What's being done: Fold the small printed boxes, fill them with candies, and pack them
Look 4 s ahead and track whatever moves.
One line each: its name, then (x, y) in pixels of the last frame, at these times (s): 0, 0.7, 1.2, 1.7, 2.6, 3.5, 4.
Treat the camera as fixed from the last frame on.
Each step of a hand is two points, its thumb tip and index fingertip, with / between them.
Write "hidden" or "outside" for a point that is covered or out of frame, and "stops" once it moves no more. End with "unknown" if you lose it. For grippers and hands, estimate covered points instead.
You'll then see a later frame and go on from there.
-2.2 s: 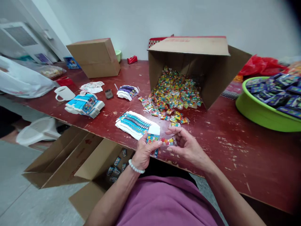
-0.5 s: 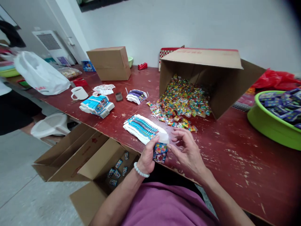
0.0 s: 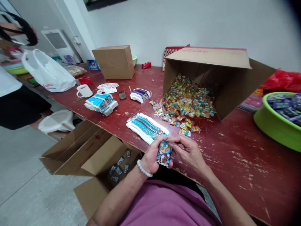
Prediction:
small blue printed candy box: (164, 154) (162, 155) (157, 155) hidden hidden hidden hidden
small blue printed candy box: (159, 134) (159, 134) (159, 134) (159, 134) (160, 145) (159, 152) (162, 151)
left hand: (164, 135)/(175, 140) (165, 139)/(171, 141) (157, 139)/(163, 142) unknown
right hand: (170, 143)/(169, 141) (165, 150)/(165, 149) (156, 165)/(155, 143) (157, 140)/(165, 128) (173, 145)/(171, 148) (162, 149)/(159, 138) (163, 143)/(163, 138)

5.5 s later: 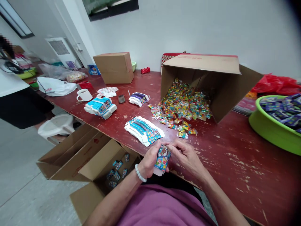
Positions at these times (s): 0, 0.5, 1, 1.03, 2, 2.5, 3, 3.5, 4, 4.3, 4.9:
small blue printed candy box: (163, 159) (163, 159) (165, 169) (164, 171) (163, 158) (165, 161) (166, 160) (168, 160) (168, 160) (166, 158) (161, 156)
orange and blue candy packet: (192, 132) (192, 132) (194, 132) (194, 132) (175, 149) (175, 147) (176, 147) (177, 148) (179, 149) (190, 146) (222, 150)
left hand: (162, 141)/(170, 144) (163, 140)/(173, 145) (170, 166)/(168, 155) (169, 168)/(167, 157) (168, 163)/(171, 152) (170, 164)/(172, 156) (171, 164)/(173, 156) (175, 163)/(175, 156) (175, 163)/(175, 156) (173, 161)/(172, 155) (169, 156)/(167, 151)
right hand: (168, 148)/(167, 152) (168, 150)/(166, 152) (190, 131)/(190, 127) (191, 130)/(191, 127) (178, 145)/(175, 145) (179, 142)/(176, 142) (179, 142)/(178, 142) (180, 142)/(180, 142) (182, 143)/(182, 144) (195, 142)/(195, 142) (221, 145)/(222, 142)

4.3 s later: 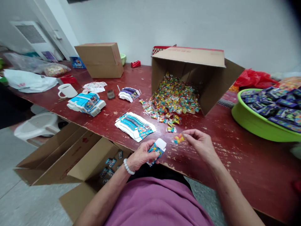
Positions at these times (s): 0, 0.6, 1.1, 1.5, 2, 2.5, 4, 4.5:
small blue printed candy box: (156, 153) (152, 150) (148, 150) (148, 150) (147, 151) (149, 152) (149, 154) (150, 156)
orange and blue candy packet: (179, 139) (207, 141) (212, 141) stops
yellow-green candy packet: (171, 130) (171, 130) (171, 130) (169, 129) (164, 137) (160, 138) hidden hidden
left hand: (162, 154)/(162, 149) (159, 150)/(158, 146) (155, 149)/(154, 144) (154, 149)/(154, 143) (153, 150)/(153, 144) (156, 153)/(155, 147) (151, 137)/(158, 136) (152, 141)/(160, 138)
right hand: (183, 135)/(184, 135) (207, 135)/(208, 133) (171, 129)/(174, 127) (170, 129)/(175, 129) (168, 137)/(169, 132) (165, 136)/(166, 138) (154, 145)/(154, 148) (154, 147)/(154, 148)

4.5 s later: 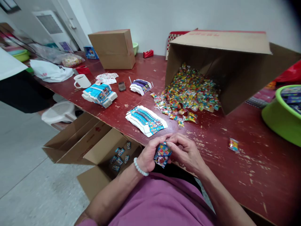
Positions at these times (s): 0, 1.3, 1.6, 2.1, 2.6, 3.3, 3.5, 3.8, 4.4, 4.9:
small blue printed candy box: (156, 126) (156, 126) (155, 128) (158, 140) (159, 147) (165, 142) (165, 143) (166, 150) stops
left hand: (165, 138)/(173, 136) (121, 136)/(120, 132) (145, 128)/(146, 121) (158, 138)/(164, 140) (166, 155)/(171, 152) (170, 143)/(160, 127) (170, 144)/(164, 131) (170, 141)/(167, 139) (164, 135)/(173, 139) (166, 135)/(177, 139)
right hand: (167, 145)/(167, 147) (159, 129)/(165, 123) (165, 124)/(166, 125) (169, 129)/(167, 130) (170, 137)/(167, 126) (171, 135)/(174, 126) (172, 136)/(172, 132) (173, 137)/(173, 138) (172, 142)/(172, 147) (172, 140)/(171, 143)

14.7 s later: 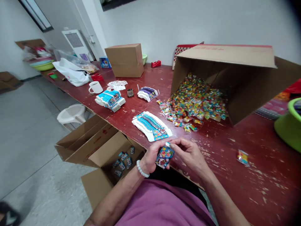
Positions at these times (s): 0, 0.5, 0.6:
left hand: (166, 142)/(175, 139) (163, 139)/(170, 136) (162, 138)/(169, 134)
right hand: (171, 144)/(168, 147) (164, 157)/(165, 142) (163, 162)/(167, 138)

